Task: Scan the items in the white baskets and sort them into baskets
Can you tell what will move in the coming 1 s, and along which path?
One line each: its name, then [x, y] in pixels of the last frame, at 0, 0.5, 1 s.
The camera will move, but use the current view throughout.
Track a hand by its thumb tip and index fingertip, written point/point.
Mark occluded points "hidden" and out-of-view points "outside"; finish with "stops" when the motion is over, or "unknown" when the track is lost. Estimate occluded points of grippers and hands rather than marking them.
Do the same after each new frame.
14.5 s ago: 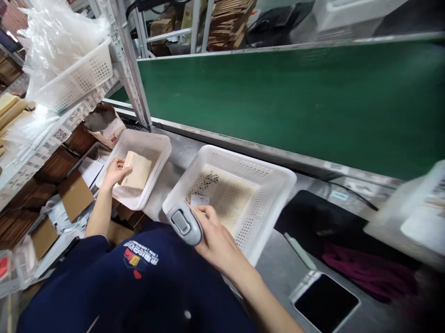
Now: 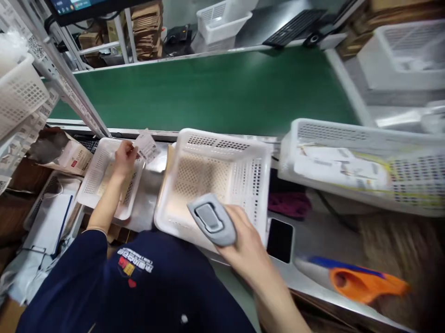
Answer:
gray barcode scanner: [211, 219] [223, 232] [235, 244]
small labeled plastic packet: [146, 145] [210, 213] [210, 213]
left hand: [138, 146]/[132, 148] [124, 170]/[122, 167] [118, 180]/[111, 184]

